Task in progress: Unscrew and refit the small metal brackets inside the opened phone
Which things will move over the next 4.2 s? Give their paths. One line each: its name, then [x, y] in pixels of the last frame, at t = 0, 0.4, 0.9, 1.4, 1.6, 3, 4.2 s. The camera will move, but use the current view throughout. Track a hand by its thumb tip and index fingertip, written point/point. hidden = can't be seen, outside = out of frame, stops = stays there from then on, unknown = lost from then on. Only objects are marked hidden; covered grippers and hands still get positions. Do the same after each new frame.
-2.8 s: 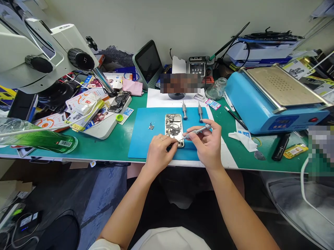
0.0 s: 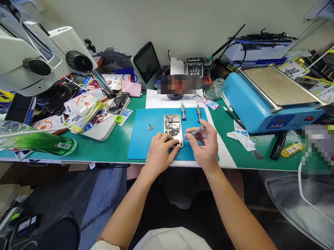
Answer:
silver precision screwdriver: [195, 131] [194, 132] [193, 132] [189, 133] [187, 134] [186, 135] [187, 130]
left hand: [178, 144]/[179, 141] [178, 144]/[179, 142] [178, 144]/[180, 142] [179, 144]/[180, 142] [179, 144]/[180, 142] [179, 144]/[180, 142] [170, 141]/[176, 136]
right hand: [188, 135]/[197, 120] [187, 135]/[194, 120] [186, 135]/[192, 120] [188, 137]/[187, 122] [189, 138]/[186, 124] [191, 132]/[183, 122] [183, 135]/[185, 119]

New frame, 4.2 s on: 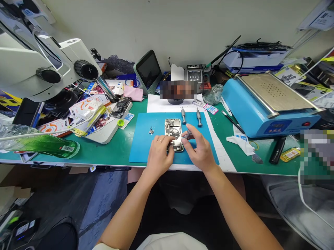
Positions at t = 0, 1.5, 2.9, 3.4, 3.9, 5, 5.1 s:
left hand: [170, 144]/[176, 140] [170, 144]/[173, 144] [170, 146]/[174, 146] stops

